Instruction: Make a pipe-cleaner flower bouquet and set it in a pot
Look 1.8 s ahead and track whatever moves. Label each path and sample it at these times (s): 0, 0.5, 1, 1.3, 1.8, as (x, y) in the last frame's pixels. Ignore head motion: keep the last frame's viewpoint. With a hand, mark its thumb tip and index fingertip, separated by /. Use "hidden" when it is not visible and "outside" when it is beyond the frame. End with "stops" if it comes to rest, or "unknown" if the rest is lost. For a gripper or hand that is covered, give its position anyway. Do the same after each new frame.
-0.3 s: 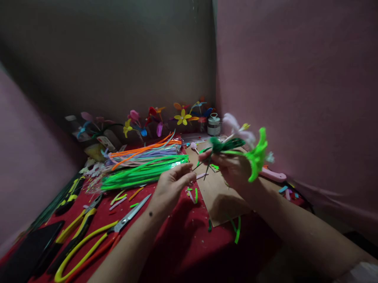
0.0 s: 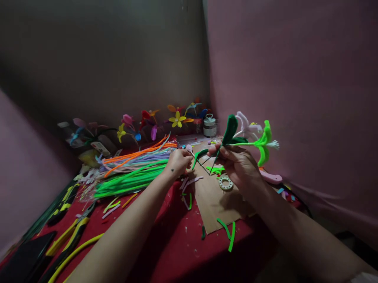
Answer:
pink pipe-cleaner lily with leaf: (246, 128) (257, 126) (258, 126) (253, 126) (234, 128)
green pipe-cleaner lily with leaf: (263, 143) (272, 141) (272, 141) (268, 139) (250, 139)
pink pipe-cleaner bud with leaf: (189, 148) (189, 148) (191, 147) (196, 141) (186, 119)
left hand: (193, 158)/(193, 160) (199, 155)/(196, 156) (197, 153)/(193, 154) (204, 152)/(199, 155) (204, 158)/(201, 159)
right hand: (221, 147)/(220, 146) (229, 144)/(227, 144) (230, 143)/(228, 144) (228, 144)/(227, 144) (220, 150)/(216, 149)

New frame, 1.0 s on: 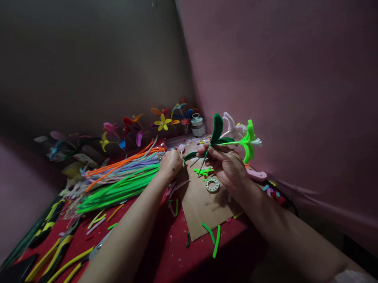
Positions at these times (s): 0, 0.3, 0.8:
pink pipe-cleaner lily with leaf: (233, 127) (229, 127) (212, 131)
green pipe-cleaner lily with leaf: (248, 141) (244, 139) (228, 141)
pink pipe-cleaner bud with leaf: (181, 149) (185, 143) (167, 123)
left hand: (184, 156)/(181, 157) (190, 155)/(186, 158) (178, 166)/(176, 168)
right hand: (208, 146)/(206, 147) (205, 148)/(205, 148) (199, 155)/(196, 154)

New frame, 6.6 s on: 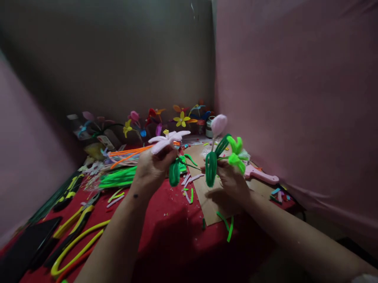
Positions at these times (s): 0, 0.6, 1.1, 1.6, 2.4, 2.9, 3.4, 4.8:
pink pipe-cleaner lily with leaf: (168, 141) (145, 153) (162, 164) (157, 167) (152, 161) (160, 164) (165, 160) (194, 150)
green pipe-cleaner lily with leaf: hidden (216, 150) (232, 159) stops
left hand: (180, 152)/(177, 157) (158, 165)/(157, 167) (174, 179)/(172, 181) (172, 176)/(168, 177) (172, 166)/(166, 173) (175, 170)/(167, 173) (181, 170)/(175, 172) (209, 168)/(204, 172)

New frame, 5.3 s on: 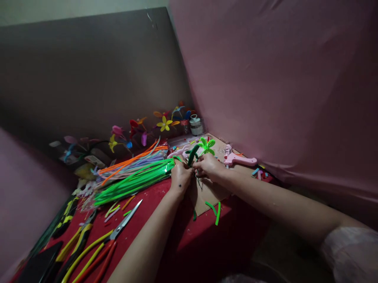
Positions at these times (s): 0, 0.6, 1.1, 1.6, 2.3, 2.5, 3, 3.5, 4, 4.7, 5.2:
pink pipe-cleaner lily with leaf: (178, 153) (172, 156) (158, 152) (155, 151) (152, 158) (151, 156) (148, 151) (154, 148) stops
green pipe-cleaner lily with leaf: (207, 146) (202, 146) (192, 138) (188, 138) (196, 127) (193, 129) (196, 131) (192, 130) (188, 132) (184, 124) (184, 128)
pink pipe-cleaner bud with leaf: hidden (187, 147) (178, 133) (176, 131) (177, 124) (175, 125) (178, 124) (171, 127) (164, 131) (161, 130) (169, 130)
left hand: (193, 169)/(191, 173) (192, 171)/(187, 174) (185, 165)/(180, 168) (182, 164)/(176, 167) (179, 163)/(178, 163) unknown
right hand: (193, 166)/(195, 165) (189, 166)/(194, 164) (184, 161)/(187, 163) (180, 162)/(178, 164) (184, 154)/(182, 156) (182, 158)/(179, 160) (182, 159)/(180, 162) (182, 161)/(176, 158) (182, 165)/(177, 166) (187, 155)/(183, 151) (184, 159)/(181, 155)

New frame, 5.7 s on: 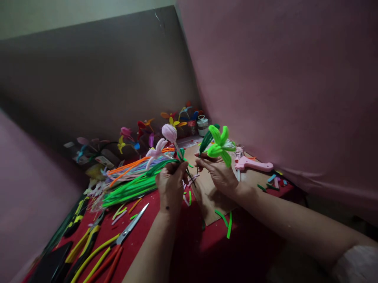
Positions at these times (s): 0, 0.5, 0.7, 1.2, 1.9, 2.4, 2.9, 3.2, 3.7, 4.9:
pink pipe-cleaner lily with leaf: (157, 153) (163, 151) (166, 149) (164, 155) (172, 155) (174, 161) (180, 154) (183, 153) stops
green pipe-cleaner lily with leaf: (197, 139) (202, 148) (205, 138) (202, 149) (209, 141) (213, 143) (212, 143) (215, 144) (210, 145) (209, 144)
pink pipe-cleaner bud with leaf: (169, 133) (179, 132) (181, 133) (181, 134) (182, 131) (179, 131) (185, 130) (181, 130) (177, 136) (179, 139)
left hand: (187, 162)/(185, 171) (192, 164)/(191, 171) (194, 166)/(191, 169) (196, 168)/(190, 173) (192, 170)/(198, 174) (196, 169)/(196, 172) (198, 170)/(196, 174) (199, 168)/(196, 171) (200, 170)/(194, 172) (198, 172)/(191, 178)

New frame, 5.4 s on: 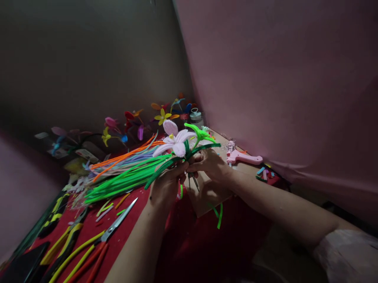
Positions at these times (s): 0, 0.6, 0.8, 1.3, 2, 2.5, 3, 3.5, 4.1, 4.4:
pink pipe-cleaner lily with leaf: (175, 145) (174, 145) (177, 147) (176, 146) (173, 149) (174, 147) (176, 149) (174, 152) (198, 108) (211, 106)
green pipe-cleaner lily with leaf: (199, 134) (193, 133) (191, 131) (181, 129) (176, 129) (178, 128) (185, 123) (181, 123) (209, 86) (224, 87)
pink pipe-cleaner bud with leaf: (170, 127) (165, 132) (162, 130) (156, 134) (152, 136) (150, 133) (151, 130) (146, 132) (173, 88) (191, 88)
left hand: (189, 164)/(184, 169) (191, 166)/(183, 171) (189, 166)/(180, 172) (186, 164)/(181, 168) (188, 164)/(183, 161) (185, 162)/(179, 166) (194, 167)/(190, 159) (189, 165)/(185, 166) (195, 166)/(194, 161) (202, 168)/(202, 167)
right hand: (184, 168)/(192, 172) (186, 172)/(193, 166) (185, 172)/(193, 165) (181, 170)/(184, 169) (187, 169)/(182, 172) (180, 166)/(186, 176) (185, 163)/(191, 172) (183, 165)/(188, 172) (202, 144)/(202, 148) (214, 141)/(215, 144)

